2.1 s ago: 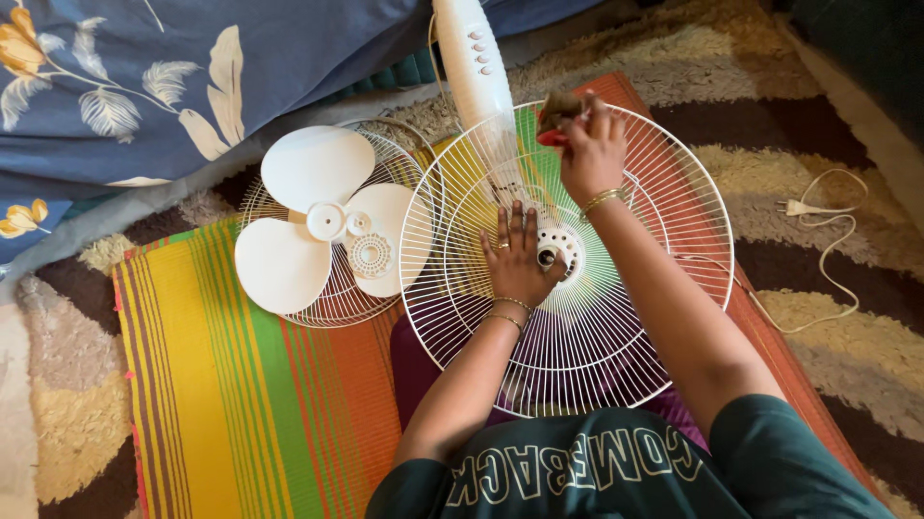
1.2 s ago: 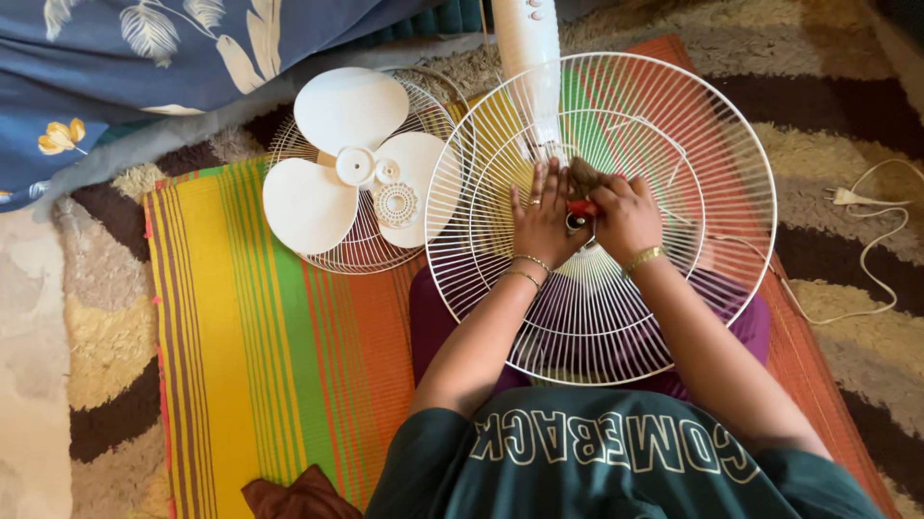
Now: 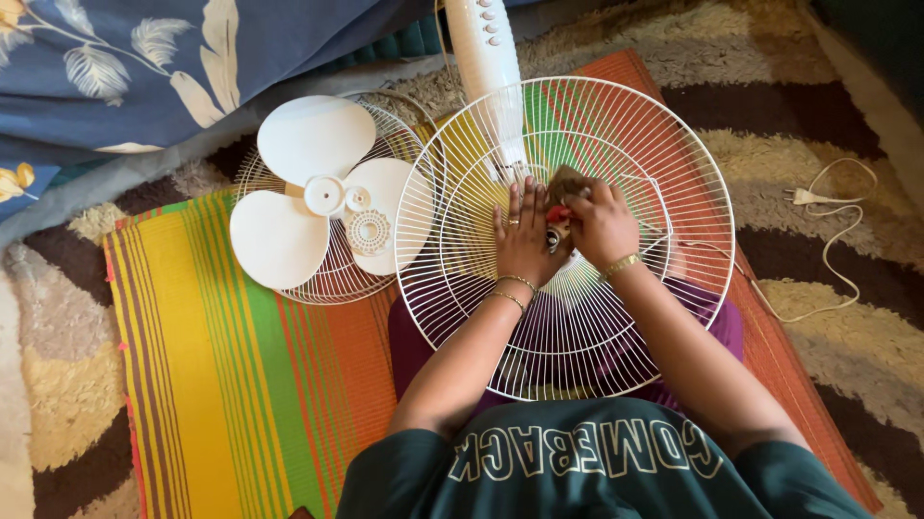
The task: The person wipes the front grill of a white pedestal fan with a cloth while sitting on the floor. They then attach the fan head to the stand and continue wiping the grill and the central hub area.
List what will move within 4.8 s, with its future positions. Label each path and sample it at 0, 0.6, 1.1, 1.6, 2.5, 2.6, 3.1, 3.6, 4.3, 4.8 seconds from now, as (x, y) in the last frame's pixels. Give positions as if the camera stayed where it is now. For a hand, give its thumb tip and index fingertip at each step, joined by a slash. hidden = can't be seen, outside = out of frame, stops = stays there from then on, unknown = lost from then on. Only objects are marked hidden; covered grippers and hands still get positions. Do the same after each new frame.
red and brown cleaning cloth: (564, 196) (562, 114) (548, 204) (521, 139) (530, 196) (541, 204) (615, 192) (613, 199) (616, 205) (619, 214)
left hand: (573, 240)/(537, 187) (573, 226)/(539, 187) (572, 236)/(514, 194) (566, 230)/(532, 191) (558, 230)/(501, 189) (558, 238)/(504, 194) (561, 266)/(513, 213) (556, 267)/(511, 213) (558, 270)/(519, 211) (493, 261)/(482, 216)
right hand: (575, 217)/(570, 204) (569, 147)/(569, 131) (558, 225)/(559, 213) (538, 152)/(529, 137) (533, 206)/(536, 197) (539, 216)/(548, 210) (602, 230)/(616, 197) (600, 235)/(618, 203) (607, 240)/(630, 209) (612, 247)/(632, 225)

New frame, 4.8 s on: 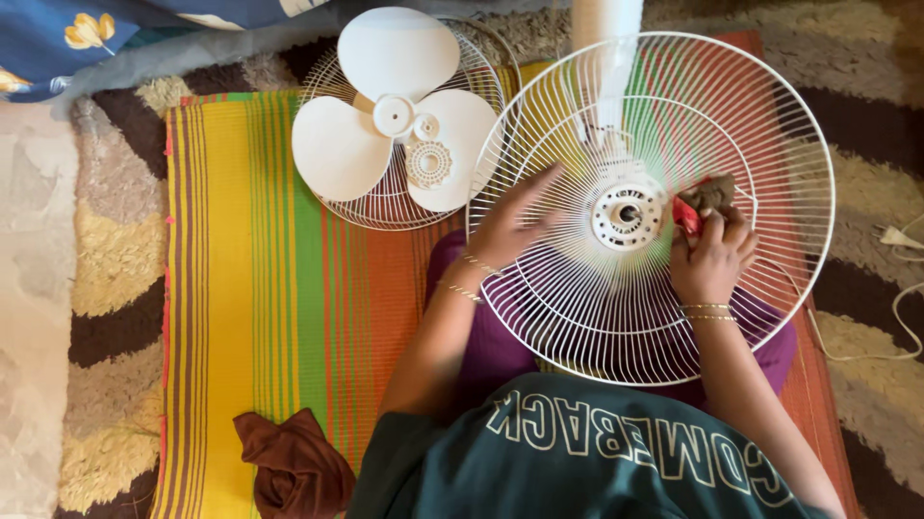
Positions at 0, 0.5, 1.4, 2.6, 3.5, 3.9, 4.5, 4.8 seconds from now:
red and brown cleaning cloth: (702, 200) (700, 204) (824, 203) (818, 300) stops
white perforated plastic lock nut: (427, 163) (427, 163) (419, 183) (634, 205) (632, 206) stops
left hand: (560, 220)/(559, 170) (429, 186)/(401, 187) (413, 188)/(413, 190) (604, 210)/(592, 190) (599, 203)/(581, 168) (603, 201)/(584, 159) (612, 235)/(580, 157) (600, 261)/(579, 159)
right hand: (679, 236)/(707, 218) (685, 242)/(711, 222) (800, 223)/(836, 213) (642, 223)/(661, 187) (661, 213)/(682, 175) (662, 208)/(679, 174) (641, 215)/(669, 176) (644, 223)/(653, 186)

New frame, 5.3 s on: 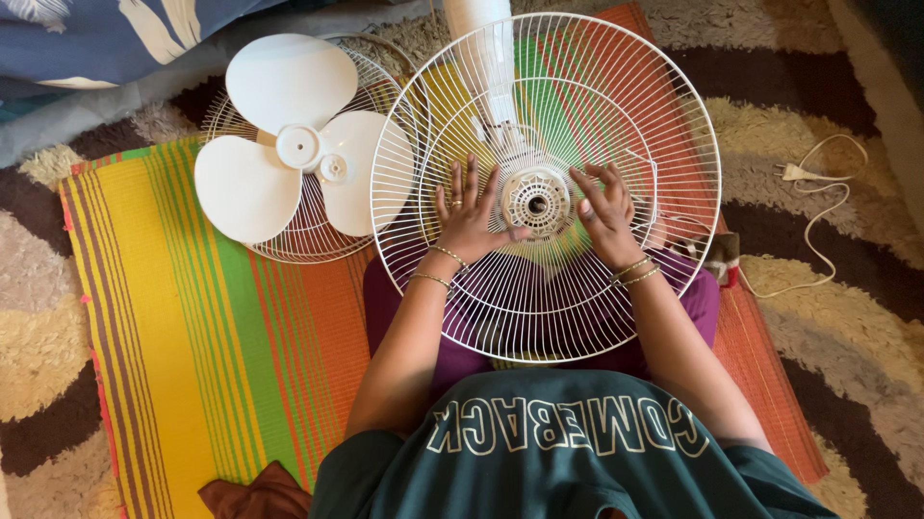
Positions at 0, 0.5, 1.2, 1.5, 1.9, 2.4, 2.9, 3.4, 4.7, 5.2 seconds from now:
left hand: (523, 233)/(490, 166) (511, 209)/(490, 164) (530, 263)/(503, 171) (535, 260)/(506, 170) (542, 258)/(511, 174) (537, 260)/(499, 169) (531, 261)/(494, 169) (531, 261)/(496, 172) (534, 262)/(505, 177) (536, 263)/(506, 176)
right hand: (581, 201)/(569, 179) (552, 225)/(562, 186) (517, 235)/(563, 180) (520, 234)/(574, 191) (564, 226)/(583, 194) (572, 224)/(572, 188) (524, 253)/(546, 186) (554, 233)/(558, 180) (527, 238)/(540, 170) (534, 234)/(543, 162)

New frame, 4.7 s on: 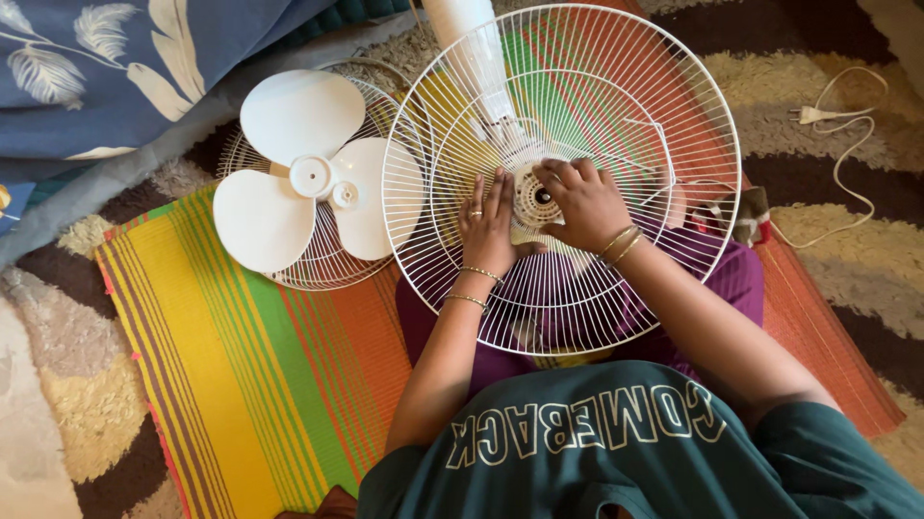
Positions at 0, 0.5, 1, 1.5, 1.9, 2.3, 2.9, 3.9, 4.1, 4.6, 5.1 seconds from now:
left hand: (549, 256)/(508, 177) (551, 256)/(508, 175) (558, 256)/(515, 178) (559, 254)/(518, 176) (537, 228)/(505, 160) (541, 232)/(519, 176) (525, 228)/(533, 170) (530, 218)/(546, 170) (545, 232)/(542, 165) (541, 228)/(545, 179) (527, 219)/(554, 169)
right hand: (539, 233)/(541, 165) (545, 228)/(543, 156) (552, 235)/(544, 163) (560, 240)/(546, 162) (539, 239)/(567, 169) (546, 236)/(567, 164) (536, 239)/(575, 182) (538, 232)/(570, 175) (558, 236)/(555, 164) (573, 237)/(565, 173) (559, 240)/(568, 180)

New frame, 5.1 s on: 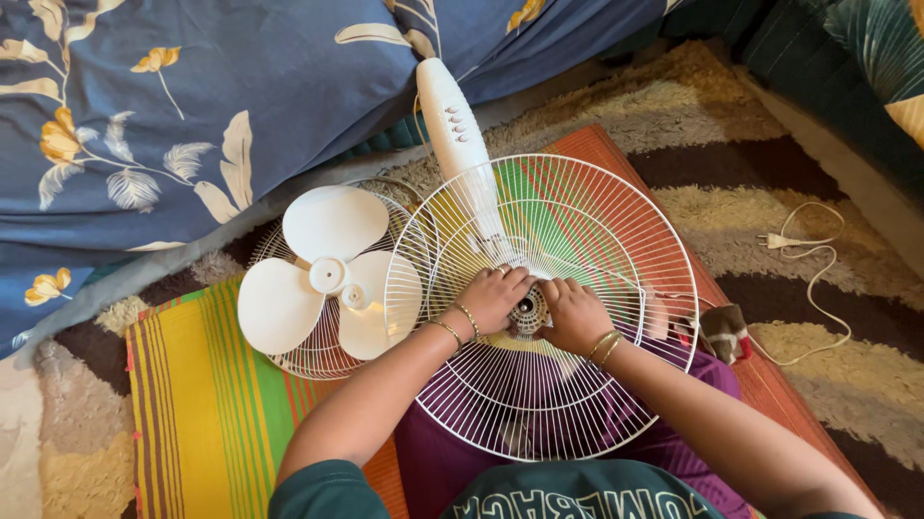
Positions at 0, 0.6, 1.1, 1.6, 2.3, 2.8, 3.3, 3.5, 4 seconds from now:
red and brown cleaning cloth: (723, 333) (723, 333) hidden hidden (599, 263) (574, 271) (582, 288) (579, 287) (571, 280)
left hand: (507, 319)/(531, 276) (540, 331)/(486, 281) (541, 329)/(486, 278) (540, 324)/(484, 276) (549, 324)/(486, 274) (552, 324)/(489, 274) (555, 325)/(490, 271) (556, 324)/(490, 271) (548, 339)/(487, 270)
right hand: (534, 342)/(544, 287) (729, 232)/(737, 226) (664, 287)/(671, 286) (689, 303)/(692, 300) (556, 334)/(566, 272) (554, 310)/(573, 265) (559, 311)/(572, 289) stops

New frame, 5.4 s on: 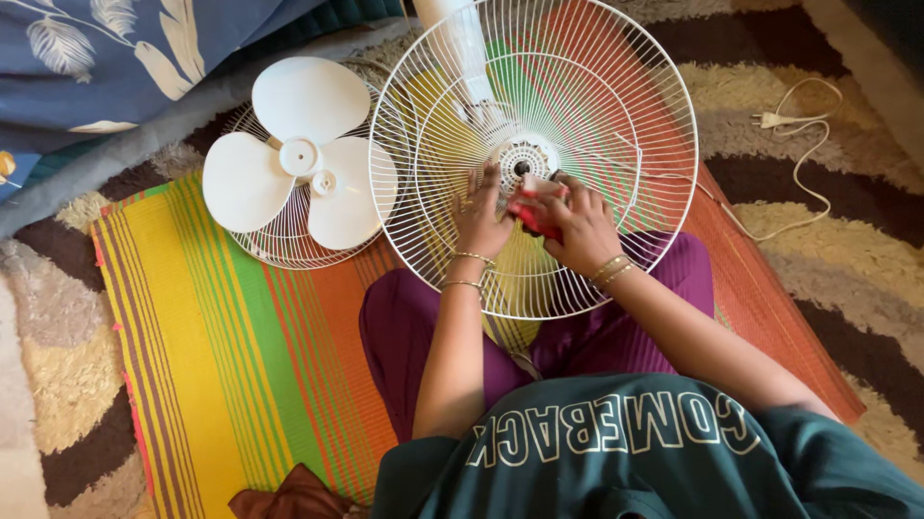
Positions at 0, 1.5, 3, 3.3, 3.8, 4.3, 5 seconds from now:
red and brown cleaning cloth: (536, 208) (541, 267) (400, 255) (497, 191) (461, 203) (354, 208) (405, 40)
left hand: (514, 215)/(496, 160) (386, 217)/(357, 209) (354, 212)/(373, 184) (369, 200)/(363, 177) (343, 204)/(349, 179) (333, 215)/(353, 185) (384, 200)/(368, 179)
right hand: (552, 242)/(543, 199) (554, 284)/(543, 258) (410, 269)/(393, 236) (500, 209)/(496, 187) (430, 219)/(413, 191) (364, 228)/(339, 207) (389, 51)/(412, 44)

